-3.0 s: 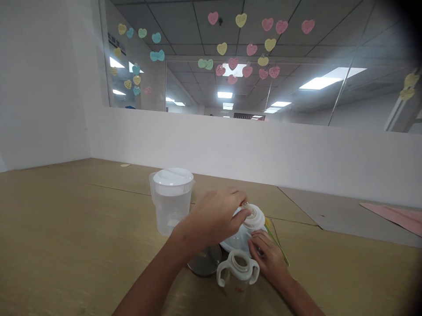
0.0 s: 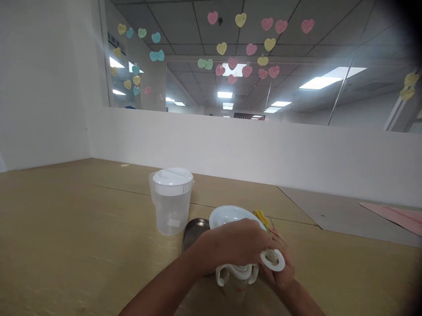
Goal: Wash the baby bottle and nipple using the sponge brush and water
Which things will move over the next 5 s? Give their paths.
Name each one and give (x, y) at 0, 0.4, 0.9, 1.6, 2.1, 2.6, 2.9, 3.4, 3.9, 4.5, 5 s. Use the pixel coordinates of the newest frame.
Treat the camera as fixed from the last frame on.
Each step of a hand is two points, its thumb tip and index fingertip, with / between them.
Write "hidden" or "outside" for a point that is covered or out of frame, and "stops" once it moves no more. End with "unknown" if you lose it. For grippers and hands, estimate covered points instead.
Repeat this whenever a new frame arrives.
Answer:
white bottle screw ring: (273, 259) (266, 231) (259, 231) (249, 238) (243, 241) stops
clear silicone nipple with straw: (270, 255) hidden hidden (233, 239) stops
left hand: (263, 251)/(271, 257) (246, 223)/(245, 219) unknown
right hand: (256, 255)/(260, 240) (260, 234)/(267, 220) (253, 234)/(260, 225) (255, 235)/(254, 233) (257, 235)/(253, 239) stops

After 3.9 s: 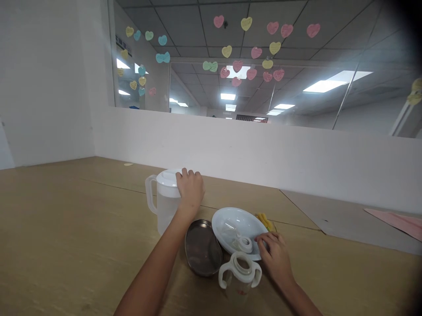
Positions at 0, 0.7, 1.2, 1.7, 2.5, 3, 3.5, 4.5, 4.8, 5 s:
clear plastic pitcher with white lid: (171, 203) (176, 204) (179, 199) (184, 198) (202, 188) (206, 186) (212, 188) (199, 185) (205, 191) (202, 196)
left hand: (202, 179)/(198, 179) (170, 164)/(166, 165) (169, 165)/(160, 168) (173, 169)/(170, 167) (228, 180)/(226, 162) (229, 181)/(229, 161) (232, 184)/(233, 164) (223, 175)/(221, 157) (205, 164)/(202, 150) (205, 167)/(203, 152)
right hand: (259, 238)/(255, 243) (260, 238)/(256, 244) (260, 238)/(256, 245) (260, 238)/(255, 245) (261, 236)/(269, 222) (260, 238)/(267, 225) (259, 238)/(265, 225) (260, 238)/(265, 224) (269, 231)/(269, 220) (287, 237)/(266, 225)

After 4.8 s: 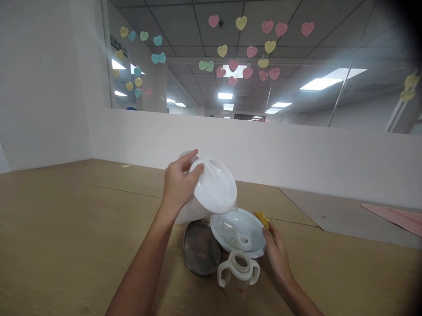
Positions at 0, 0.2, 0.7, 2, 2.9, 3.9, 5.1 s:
clear plastic pitcher with white lid: (201, 190) (198, 196) (195, 212) (200, 219) (203, 221) stops
left hand: (201, 164)/(197, 150) (201, 167)/(199, 152) (216, 182)/(215, 165) (243, 209)/(238, 185) (246, 213)/(244, 188) (247, 218)/(247, 190) (245, 217)/(245, 189)
right hand: (266, 229)/(267, 217) (283, 234)/(263, 223) (237, 283)/(227, 269) (241, 263)/(241, 248) (242, 262)/(241, 252) stops

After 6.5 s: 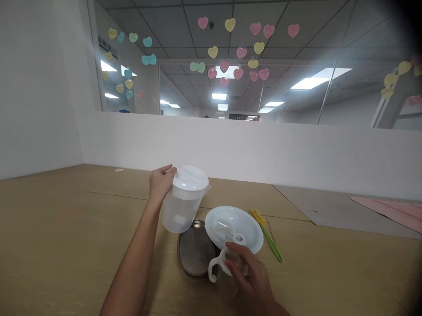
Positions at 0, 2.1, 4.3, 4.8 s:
clear plastic pitcher with white lid: (184, 199) (171, 201) stops

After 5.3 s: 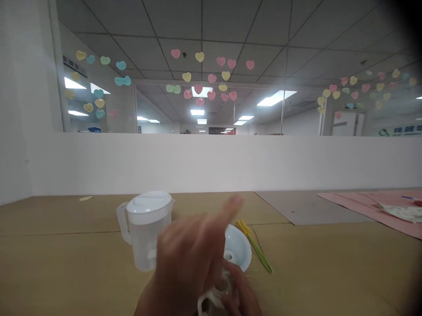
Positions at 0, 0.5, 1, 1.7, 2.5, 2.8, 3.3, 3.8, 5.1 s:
clear silicone nipple with straw: (217, 249) (216, 243) (211, 224) (209, 204) (213, 233) (224, 249) (222, 213) (222, 208) (185, 251)
yellow sponge brush with green handle: (255, 246) (255, 241) (255, 241) (255, 245) (253, 244) (252, 242) (257, 222) (244, 229) (242, 232)
left hand: (212, 227)/(232, 204) (216, 247)/(219, 244) (213, 224)/(217, 221) (207, 217)/(213, 198) (215, 234)/(218, 235) (227, 244)/(226, 248) (225, 219)/(223, 221) (222, 204)/(225, 215) (192, 242)/(191, 244)

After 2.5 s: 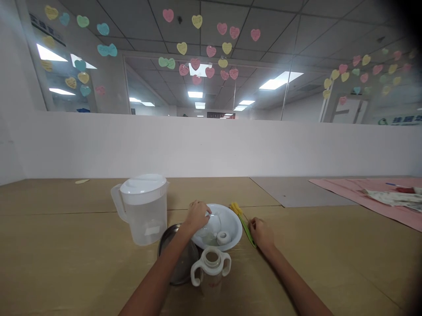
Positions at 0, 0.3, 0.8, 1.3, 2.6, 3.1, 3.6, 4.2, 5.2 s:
clear silicone nipple with straw: (208, 214) (217, 228) (217, 196) (216, 191) (180, 230) hidden hidden hidden hidden
yellow sponge brush with green handle: (245, 224) (244, 222) (249, 204) (236, 210) stops
clear plastic bottle cap: (205, 230) (205, 230) (205, 230) (205, 230) (205, 230) (208, 230) (211, 229) (206, 222) (209, 201)
left hand: (209, 215)/(212, 216) (220, 224)/(219, 227) (218, 202)/(217, 204) (216, 186)/(219, 197) (186, 222)/(185, 224) (212, 234)/(207, 228) (211, 241)/(217, 224) (201, 235)/(208, 216) (209, 208)/(210, 196)
right hand: (253, 223)/(252, 226) (244, 226)/(247, 231) (251, 214)/(250, 212) (241, 224)/(236, 217) (243, 222)/(239, 215) stops

